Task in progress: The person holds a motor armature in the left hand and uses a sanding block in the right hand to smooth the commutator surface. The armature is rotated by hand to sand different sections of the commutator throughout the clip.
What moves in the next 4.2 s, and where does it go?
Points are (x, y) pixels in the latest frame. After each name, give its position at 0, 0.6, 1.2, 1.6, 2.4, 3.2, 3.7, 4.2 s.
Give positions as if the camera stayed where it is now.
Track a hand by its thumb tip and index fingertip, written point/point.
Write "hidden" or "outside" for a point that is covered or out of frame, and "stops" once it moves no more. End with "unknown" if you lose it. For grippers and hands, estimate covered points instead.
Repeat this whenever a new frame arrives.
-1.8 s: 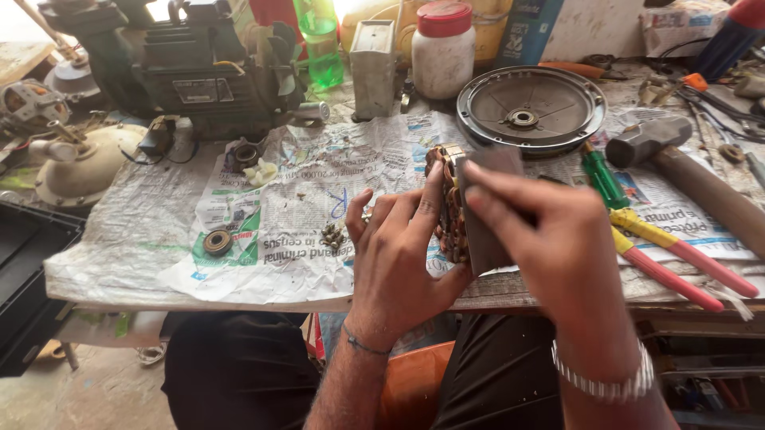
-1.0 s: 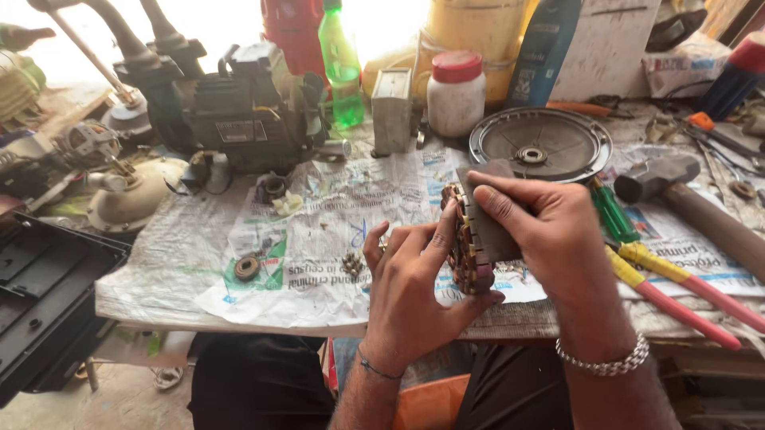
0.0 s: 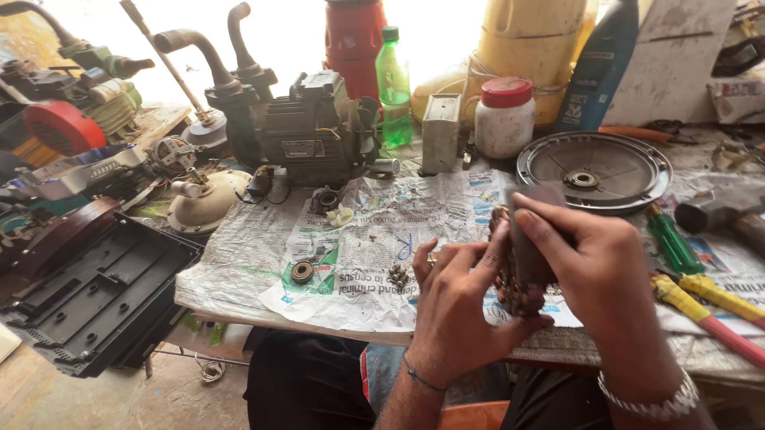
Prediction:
flat dark brown sanding block: (540, 234) (544, 259) (538, 236) (545, 256) (626, 231) (641, 252) (587, 252) (571, 255)
left hand: (548, 329)/(502, 219) (551, 327)/(508, 224) (548, 320)/(508, 221) (547, 303)/(509, 215) (532, 325)/(491, 233) (536, 328)/(490, 248) (525, 315)/(491, 245) (515, 323)/(493, 244)
right hand: (528, 219)/(529, 196) (531, 249)/(532, 218) (527, 226)/(524, 203) (530, 247)/(529, 220) (597, 235)/(606, 197) (601, 270)/(623, 219) (583, 282)/(626, 194) (567, 276)/(603, 193)

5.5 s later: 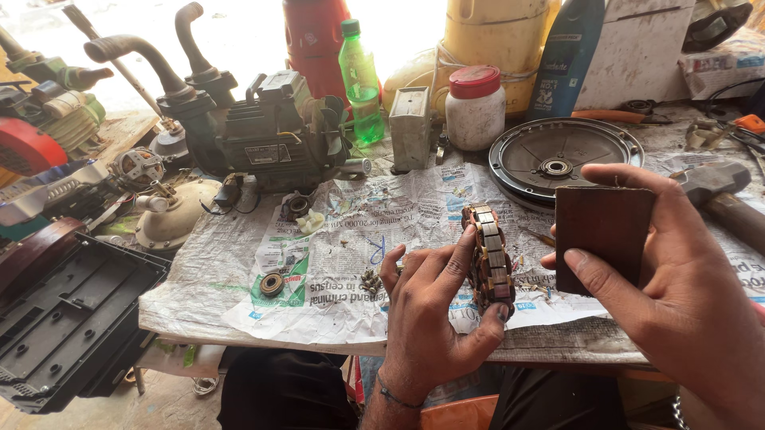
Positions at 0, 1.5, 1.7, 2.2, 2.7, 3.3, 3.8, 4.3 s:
flat dark brown sanding block: (601, 241) (549, 227) (531, 238) (530, 230) (530, 239) (532, 234) (575, 229) (587, 226)
left hand: (497, 313)/(467, 226) (501, 314)/(473, 226) (503, 314)/(475, 227) (526, 319)/(479, 228) (522, 315)/(480, 225) (525, 317)/(484, 227) (519, 325)/(495, 238) (485, 325)/(476, 233)
right hand: (575, 257)/(592, 176) (537, 258)/(530, 243) (531, 271)/(519, 258) (529, 267)/(520, 250) (541, 277)/(528, 262) (557, 277)/(527, 255) (575, 261)/(560, 235) (579, 234)/(562, 201)

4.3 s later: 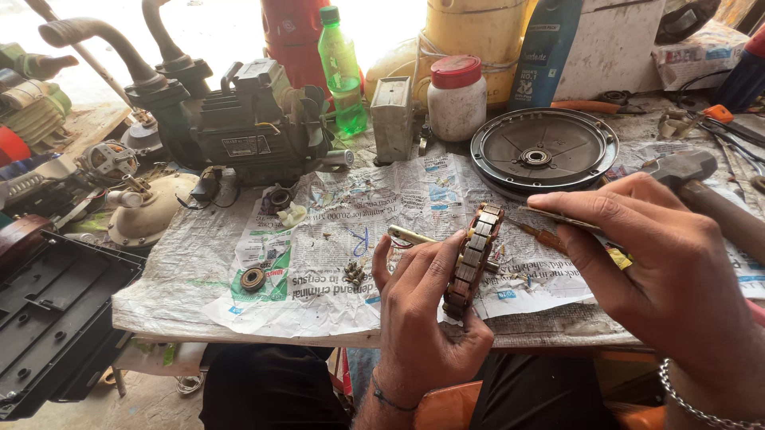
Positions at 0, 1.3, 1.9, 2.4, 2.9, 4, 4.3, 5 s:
copper-wound motor armature with shaft: (473, 260) (483, 252) (480, 246) (477, 241) (476, 244) (478, 259) (470, 263) (485, 247)
flat dark brown sanding block: (568, 221) (523, 230) (544, 221) (573, 203) (605, 266) (608, 300) (609, 307) (611, 264)
left hand: (469, 321)/(460, 229) (510, 256)/(479, 230) (498, 253)/(475, 239) (499, 242)/(473, 242) (496, 244)/(473, 254) (490, 269)/(463, 251) (482, 273)/(455, 253) (507, 249)/(480, 236)
right hand: (560, 229)/(544, 196) (525, 235)/(499, 224) (542, 226)/(524, 198) (575, 232)/(553, 215) (588, 288)/(591, 272) unknown

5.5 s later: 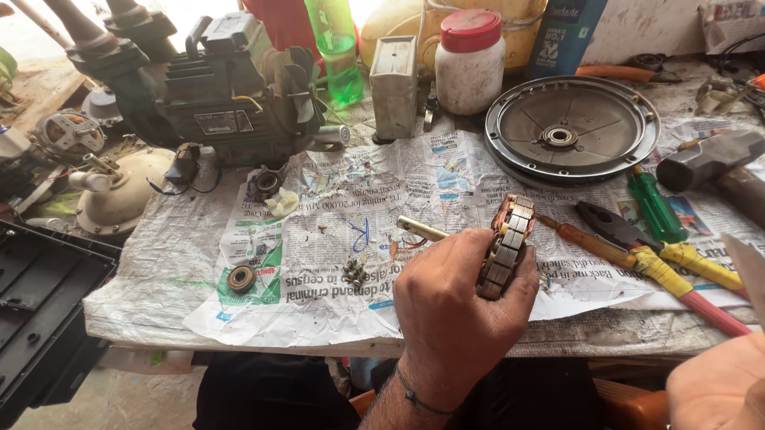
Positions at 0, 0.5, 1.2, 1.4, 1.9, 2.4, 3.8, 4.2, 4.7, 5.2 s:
copper-wound motor armature with shaft: (504, 246) (512, 236) (492, 233) (481, 234) (486, 250) (486, 247) (482, 241) (483, 243) stops
flat dark brown sanding block: (748, 275) (586, 209) (582, 219) (549, 219) (543, 230) (535, 233) (532, 245) (533, 261) (533, 247) (545, 233)
left hand: (530, 257)/(497, 251) (536, 247)/(499, 246) (519, 243)/(473, 213) (506, 237)/(472, 214) (511, 261)/(476, 226) (509, 264)/(478, 231) (488, 273)/(477, 229) (497, 264)/(476, 224) (494, 265)/(476, 227) (513, 260)/(480, 227)
right hand: (645, 309)/(649, 303) (578, 224)/(570, 216) (569, 213)/(564, 210) (547, 224)/(532, 212) (541, 251)/(515, 237) (529, 255)/(506, 241) (513, 290)/(503, 272) (514, 285)/(507, 276) (512, 291)/(503, 282) (536, 262)/(521, 262)

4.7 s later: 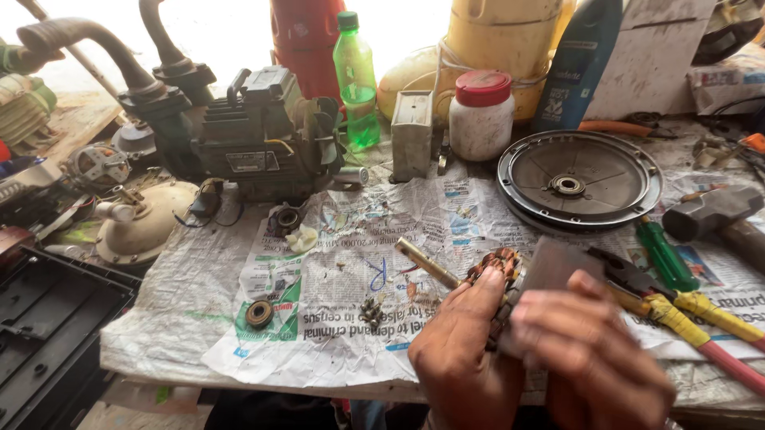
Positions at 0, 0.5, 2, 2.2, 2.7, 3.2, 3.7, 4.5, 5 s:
copper-wound motor armature with shaft: (500, 289) (505, 290) (508, 290) (507, 290) (512, 290) (513, 292) (510, 296) (515, 294) (509, 294)
flat dark brown sanding block: (551, 294) (561, 280) (564, 289) (559, 300) (567, 290) (568, 286) (568, 310) (575, 283) (566, 299)
left hand: (512, 311)/(494, 272) (530, 306)/(498, 272) (527, 314)/(507, 274) (519, 317)/(505, 273) (529, 315)/(511, 273) (533, 313)/(512, 275) (516, 322)/(509, 277) (535, 315)/(510, 281) (519, 326)/(513, 278)
right hand: (531, 337)/(522, 328) (554, 309)/(539, 308) (555, 314)/(541, 315) (549, 318)/(538, 322) (564, 329)/(549, 329) (566, 318)/(548, 318) (574, 325)/(549, 326) (569, 311)/(548, 310) (568, 323)/(547, 322)

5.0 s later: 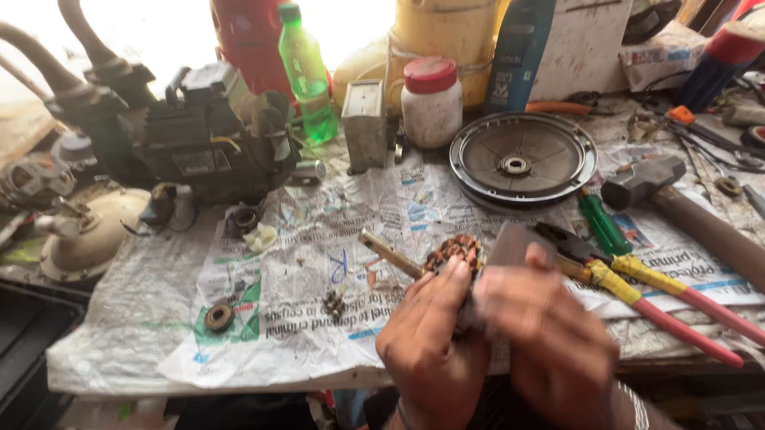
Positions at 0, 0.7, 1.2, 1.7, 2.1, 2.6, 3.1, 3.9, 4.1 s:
flat dark brown sanding block: (512, 275) (506, 279) (512, 259) (507, 274) (511, 261) (508, 279) (508, 262) (507, 269) (505, 256)
left hand: (472, 304)/(462, 259) (477, 299)/(462, 262) (485, 296)/(464, 261) (463, 303)/(457, 255) (481, 292)/(452, 259) (478, 298)/(458, 262) (480, 289)/(451, 258) (476, 295)/(455, 262) (462, 292)/(453, 258)
right hand: (515, 297)/(496, 298) (507, 294)/(488, 297) (516, 299)/(492, 298) (518, 295)/(495, 293) (503, 286)/(490, 284) (518, 290)/(492, 291) (506, 288)/(489, 290) (498, 291)/(481, 288) (492, 298)/(477, 293)

